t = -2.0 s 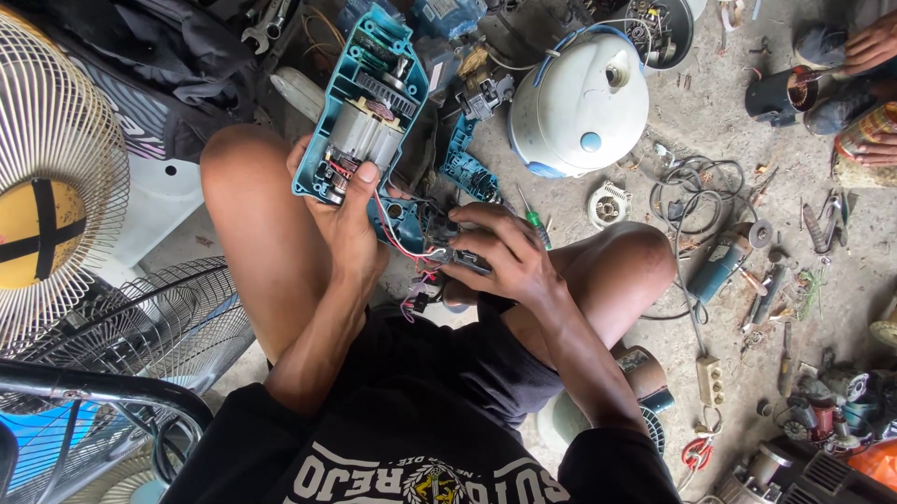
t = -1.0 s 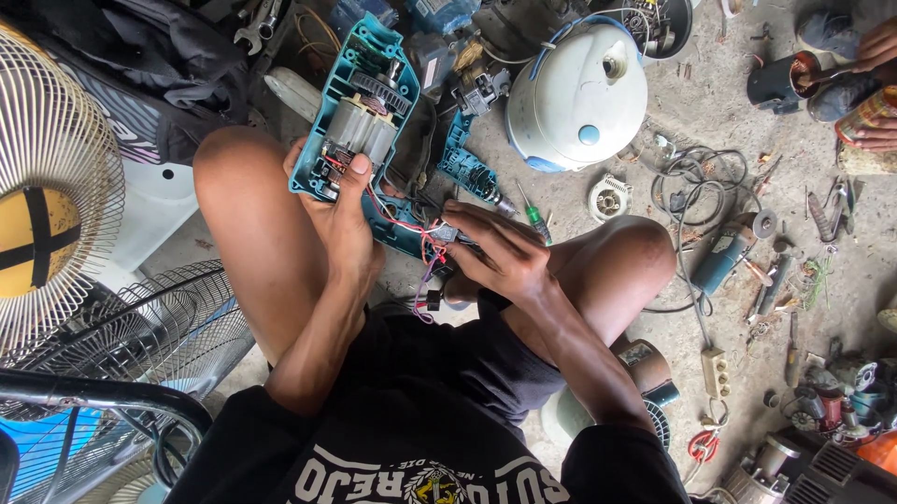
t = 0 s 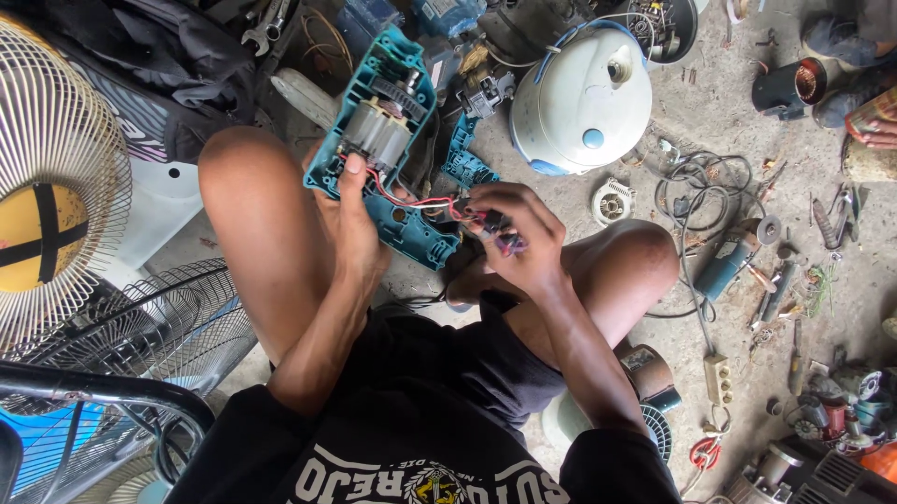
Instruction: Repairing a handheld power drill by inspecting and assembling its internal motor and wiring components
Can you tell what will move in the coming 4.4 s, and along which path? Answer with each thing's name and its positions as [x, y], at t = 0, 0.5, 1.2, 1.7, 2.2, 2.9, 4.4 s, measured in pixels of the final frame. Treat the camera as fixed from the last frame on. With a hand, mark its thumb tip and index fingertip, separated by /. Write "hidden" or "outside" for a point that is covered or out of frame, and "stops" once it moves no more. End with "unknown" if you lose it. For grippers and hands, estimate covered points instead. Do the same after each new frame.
open teal drill housing with motor: [381, 140] [424, 163] [447, 153] [434, 145] [502, 141] [445, 200] [463, 207]
black trigger switch with wires: [488, 221] [530, 209] [423, 297] [440, 284] [526, 317] [456, 330] [468, 324]
left hand: [356, 150]/[334, 141] [339, 190]/[371, 154] [411, 191]/[407, 167] [391, 188]/[379, 145] [473, 219]/[444, 186] [414, 317]/[396, 333] [467, 292]/[472, 278]
right hand: [468, 225]/[470, 205] [522, 214]/[533, 200] [389, 347]/[389, 333] [490, 198]/[489, 171] [512, 256]/[553, 196] [444, 278]/[478, 245] [486, 274]/[488, 276]

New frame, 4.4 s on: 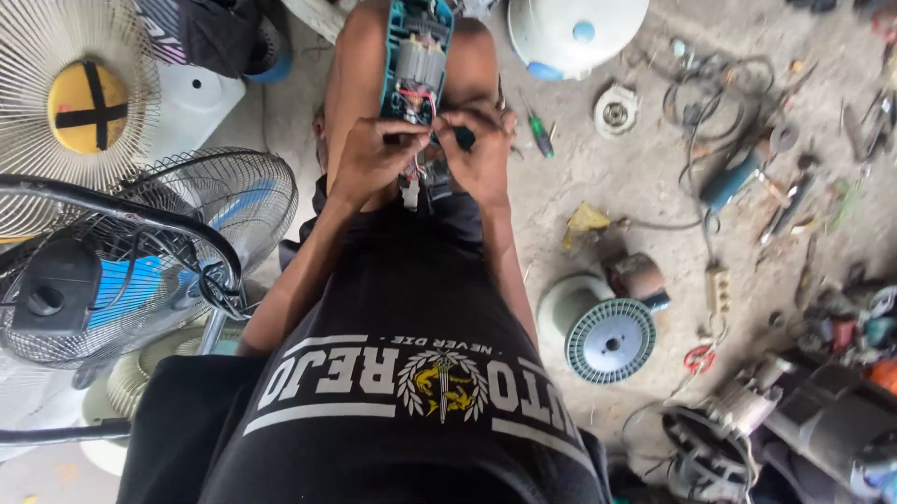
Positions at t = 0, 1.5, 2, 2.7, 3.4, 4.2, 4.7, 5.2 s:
open teal drill housing with motor: [419, 63] [416, 32] [423, 29] [413, 24] stops
black trigger switch with wires: [425, 165] [426, 136] [432, 130] [448, 137] [458, 118] [401, 129] [434, 95] [436, 104]
left hand: [424, 140]/[429, 128] [392, 134]/[391, 114] [405, 106]/[401, 105] [411, 114]/[416, 102] [415, 119]/[426, 101] [396, 141]/[390, 130] [383, 95]/[393, 97] [361, 87]/[402, 83]
right hand: [434, 118]/[436, 119] [429, 87]/[439, 91] [437, 101]/[447, 96] [479, 104]/[440, 76] [456, 116]/[459, 90] [410, 133]/[397, 110] [455, 81]/[452, 68] [455, 84]/[452, 77]

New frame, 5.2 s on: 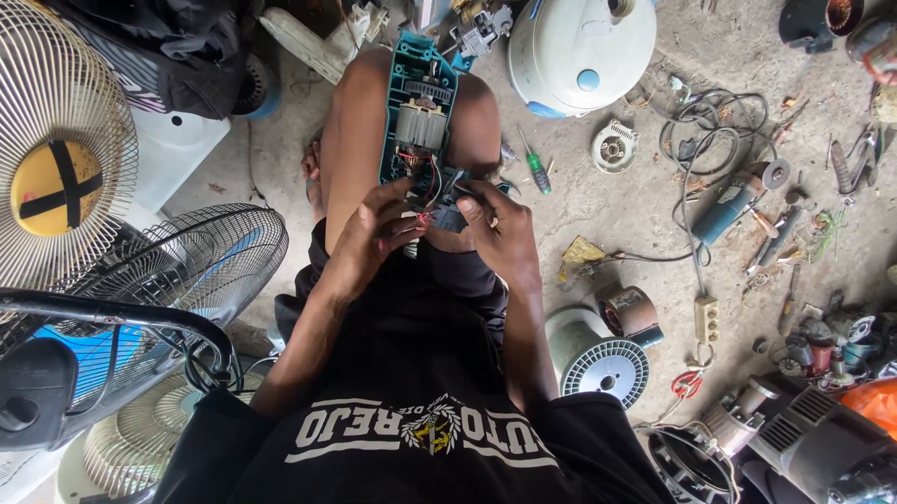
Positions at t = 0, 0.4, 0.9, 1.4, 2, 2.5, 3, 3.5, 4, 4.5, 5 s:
black trigger switch with wires: [446, 213] [431, 222] [460, 198] [476, 156] [457, 184] [448, 179] [447, 179] [444, 174] [445, 170] [451, 186] [451, 197]
left hand: [367, 205]/[409, 183] [419, 206]/[419, 204] [427, 212]/[434, 208] [425, 137]/[421, 141] [419, 169]/[400, 155] [409, 172]/[395, 153] [419, 205]/[419, 201] [411, 198]/[395, 195] [420, 199]/[405, 195] [426, 203]/[412, 193] [424, 212]/[410, 207]
right hand: [467, 196]/[462, 182] [431, 234]/[441, 199] [471, 206]/[479, 178] [488, 203]/[487, 127] [455, 224]/[470, 172] [453, 196]/[471, 163] [449, 202]/[459, 163] [442, 188]/[453, 181] [442, 182]/[461, 173] [450, 180]/[456, 175] [461, 195]/[467, 180]

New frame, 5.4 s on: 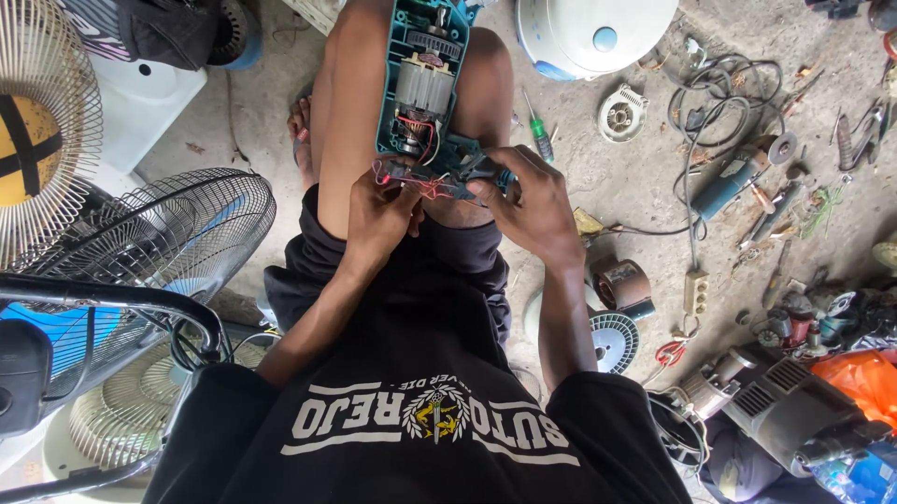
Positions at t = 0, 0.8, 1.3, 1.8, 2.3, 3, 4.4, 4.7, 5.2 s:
black trigger switch with wires: [457, 186] [461, 154] [471, 146] [464, 156] [466, 163] [464, 153] [463, 152] [464, 155] [465, 147]
left hand: [423, 172]/[422, 183] [419, 170]/[419, 169] [444, 208]/[450, 163] [444, 189]/[449, 173] [449, 186]/[455, 189] [430, 177]/[433, 171] [447, 180]/[455, 178] [455, 184]/[460, 187] [456, 177]/[459, 175]
right hand: [476, 177]/[481, 157] [473, 143]/[472, 148] [476, 134]/[479, 153] [470, 145]/[477, 147] [473, 153]/[485, 151] [471, 152]/[511, 152] [474, 141]/[488, 141] [466, 155]/[486, 137] [462, 156]/[486, 130]

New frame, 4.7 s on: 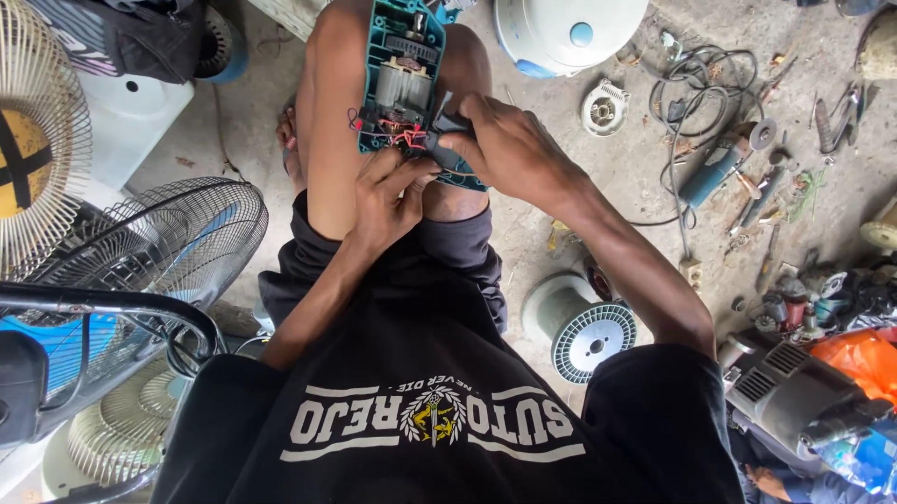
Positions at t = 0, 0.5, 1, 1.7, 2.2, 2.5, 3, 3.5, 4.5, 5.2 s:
open teal drill housing with motor: [406, 91] [408, 84] [407, 88] [401, 83] [403, 81] [402, 82] [398, 84] [397, 84] [400, 86] [380, 82]
black trigger switch with wires: [443, 140] [443, 132] [450, 144] [445, 141] [450, 134] [453, 134] [440, 142] [436, 145] [434, 144] [424, 149]
left hand: [435, 168]/[441, 171] [435, 160]/[439, 159] [431, 166]/[426, 160] [424, 158]/[416, 157] [428, 145]/[401, 143] [413, 141]/[413, 135] [409, 146]/[406, 144] [385, 148]/[386, 149] [404, 162]/[406, 153] [399, 181]/[391, 157]
right hand: [445, 140]/[464, 122] [441, 141]/[463, 116] [439, 180]/[468, 109] [448, 173]/[466, 105] [445, 164]/[468, 109] [451, 158]/[477, 106] [447, 176]/[449, 106] [438, 180]/[439, 110] [430, 181]/[437, 121] [416, 183]/[433, 111]

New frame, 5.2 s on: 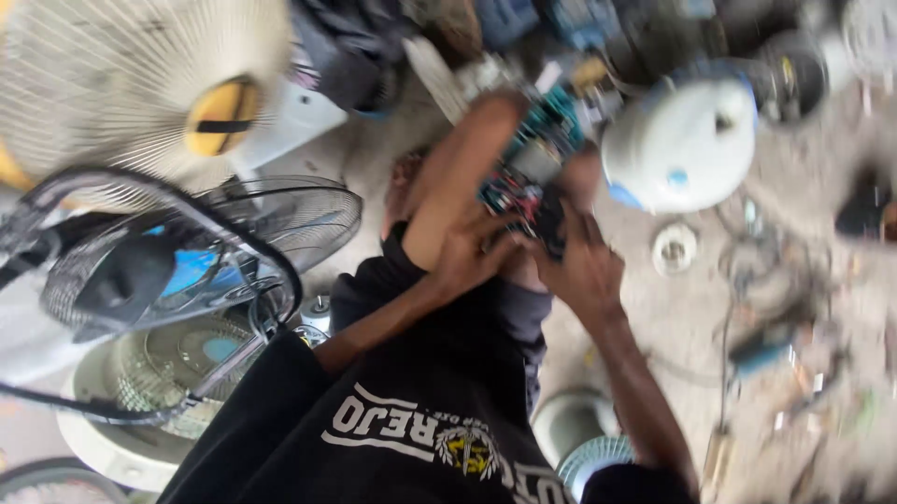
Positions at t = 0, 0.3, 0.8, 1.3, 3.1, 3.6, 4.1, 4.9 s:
open teal drill housing with motor: [534, 161] [525, 174] [520, 186] [522, 185] [556, 184] stops
black trigger switch with wires: [547, 220] [536, 232] [531, 246] [530, 243] [561, 241] stops
black fabric bag: [343, 49] [343, 49] [343, 49] [343, 49] outside hidden hidden hidden
left hand: [519, 237]/[520, 217] [514, 246]/[508, 224] [505, 260]/[502, 247] [492, 255]/[501, 247] [363, 8]/[338, 0] unknown
right hand: [527, 244]/[563, 195] [520, 258]/[559, 212] [541, 241]/[558, 219] [527, 230]/[535, 236] [568, 237]/[584, 227] [570, 235]/[583, 226] [569, 232]/[583, 220] [554, 246]/[581, 225]

